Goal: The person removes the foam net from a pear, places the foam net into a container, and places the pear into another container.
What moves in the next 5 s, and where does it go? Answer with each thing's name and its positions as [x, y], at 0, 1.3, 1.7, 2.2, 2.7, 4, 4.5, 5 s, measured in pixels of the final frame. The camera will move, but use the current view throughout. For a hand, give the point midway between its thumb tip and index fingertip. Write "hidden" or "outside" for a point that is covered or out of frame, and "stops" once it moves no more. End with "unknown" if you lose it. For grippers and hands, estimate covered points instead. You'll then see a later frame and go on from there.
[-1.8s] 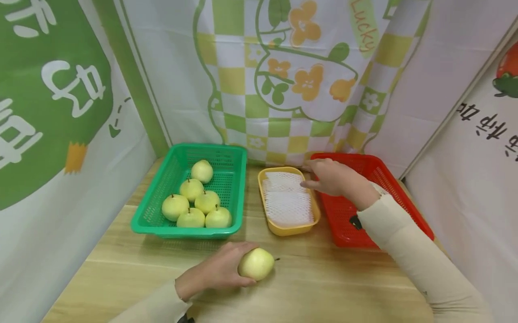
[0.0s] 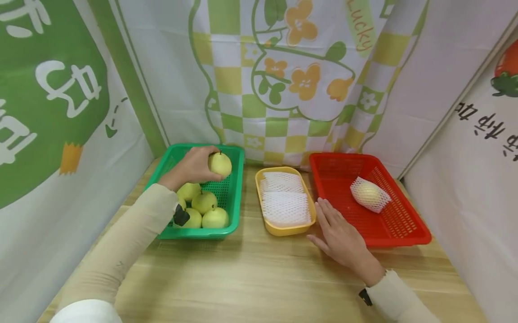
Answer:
yellow-green pear: [220, 165] [211, 180] stops
yellow-green pear: [369, 195] [369, 195] [369, 195] [369, 195] [369, 195] [363, 191] [358, 191] [344, 177]
white foam net: [371, 195] [371, 195] [371, 195] [371, 195] [371, 195] [362, 190] [356, 191] [341, 176]
left hand: [216, 165] [203, 178] [205, 171] [227, 197] [240, 218] unknown

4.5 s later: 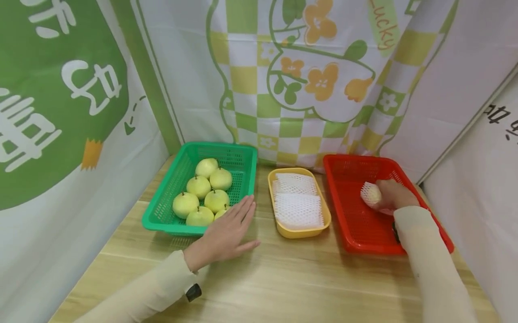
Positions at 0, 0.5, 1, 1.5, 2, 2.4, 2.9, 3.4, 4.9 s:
yellow-green pear: [374, 196] [361, 181] [319, 227] [292, 264] [295, 258] [298, 258] [295, 259] [273, 261] [260, 261]
white foam net: [372, 195] [357, 180] [316, 226] [288, 263] [296, 259] [297, 258] [298, 259] [289, 261] [291, 183]
left hand: [250, 221] [251, 221] [251, 220] [250, 222] [262, 256] [278, 252] [285, 258] [269, 257] [255, 256]
right hand: [363, 199] [350, 186] [309, 223] [285, 257] [295, 258] [295, 255] [292, 257] [292, 263] [290, 177]

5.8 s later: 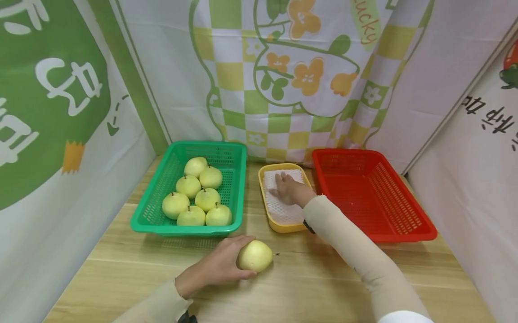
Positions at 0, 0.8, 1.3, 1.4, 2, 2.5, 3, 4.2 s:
yellow-green pear: [256, 257] [256, 257] [256, 258] [256, 259] [256, 263] [232, 190] [225, 160] [229, 170]
left hand: [250, 253] [250, 253] [250, 254] [250, 254] [252, 261] [234, 194] [224, 160] [227, 168]
right hand: [267, 181] [270, 178] [299, 184] [305, 194] [310, 220] stops

